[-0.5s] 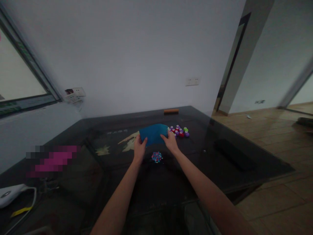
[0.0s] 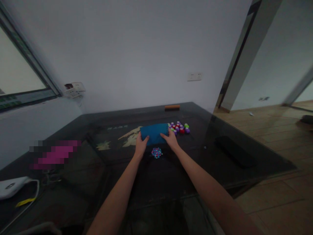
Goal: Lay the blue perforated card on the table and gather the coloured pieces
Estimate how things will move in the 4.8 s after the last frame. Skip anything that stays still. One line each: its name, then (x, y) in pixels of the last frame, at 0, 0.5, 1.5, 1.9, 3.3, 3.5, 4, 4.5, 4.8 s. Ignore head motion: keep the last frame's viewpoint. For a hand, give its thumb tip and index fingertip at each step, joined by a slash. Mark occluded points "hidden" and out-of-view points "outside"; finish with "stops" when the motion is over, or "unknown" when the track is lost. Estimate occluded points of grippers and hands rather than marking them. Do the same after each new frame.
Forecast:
left hand: (149, 135)/(146, 131) (148, 134)/(140, 123) unknown
right hand: (161, 133)/(161, 129) (163, 132)/(166, 120) unknown

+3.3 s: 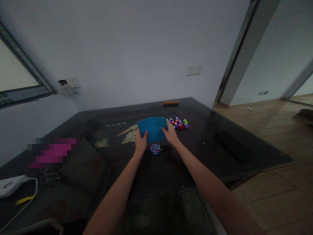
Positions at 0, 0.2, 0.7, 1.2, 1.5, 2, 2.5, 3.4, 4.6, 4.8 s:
blue perforated card: (153, 129) (153, 130) (154, 133) (154, 133) (154, 134) (153, 139) (152, 140) (129, 154) (128, 157) (128, 157)
left hand: (147, 131)/(144, 127) (147, 131)/(144, 127) (147, 133)/(145, 129) (149, 133)/(146, 129) (148, 132)/(146, 129) (142, 130)/(142, 127) (141, 132)/(141, 129) (124, 143)/(125, 141) (124, 146)/(125, 144) (124, 146)/(125, 144)
right hand: (162, 128)/(161, 119) (162, 129)/(160, 122) (161, 132)/(161, 130) (161, 132)/(160, 130) (161, 133)/(161, 131) (159, 136)/(158, 134) (157, 136)/(156, 134) (160, 136)/(160, 135) unknown

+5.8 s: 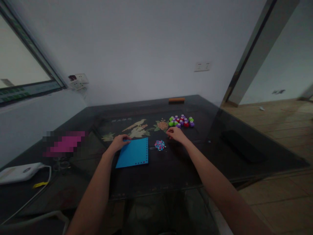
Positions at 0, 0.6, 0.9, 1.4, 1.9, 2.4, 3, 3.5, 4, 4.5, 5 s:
bunch of green, purple and red pieces: (181, 121) (181, 121) (181, 121) (179, 121) (181, 121) (179, 122) (162, 123) (140, 128) (136, 130) stops
left hand: (129, 142)/(130, 139) (130, 142)/(131, 141) (130, 138)/(132, 138) (163, 124)/(166, 122) (184, 123)/(182, 116) (179, 122)/(179, 118) (162, 126)/(162, 121) (141, 130)/(141, 125) (135, 136)/(136, 126) (132, 136)/(133, 124) (136, 129)/(136, 125)
right hand: (165, 134)/(166, 132) (165, 133)/(166, 132) (166, 130)/(166, 130) (184, 123)/(184, 115) (182, 126)/(181, 117) (179, 125)/(178, 117) (161, 128)/(160, 119) (140, 134)/(139, 124) (139, 138)/(136, 125) (142, 137)/(140, 123) (137, 137)/(137, 125)

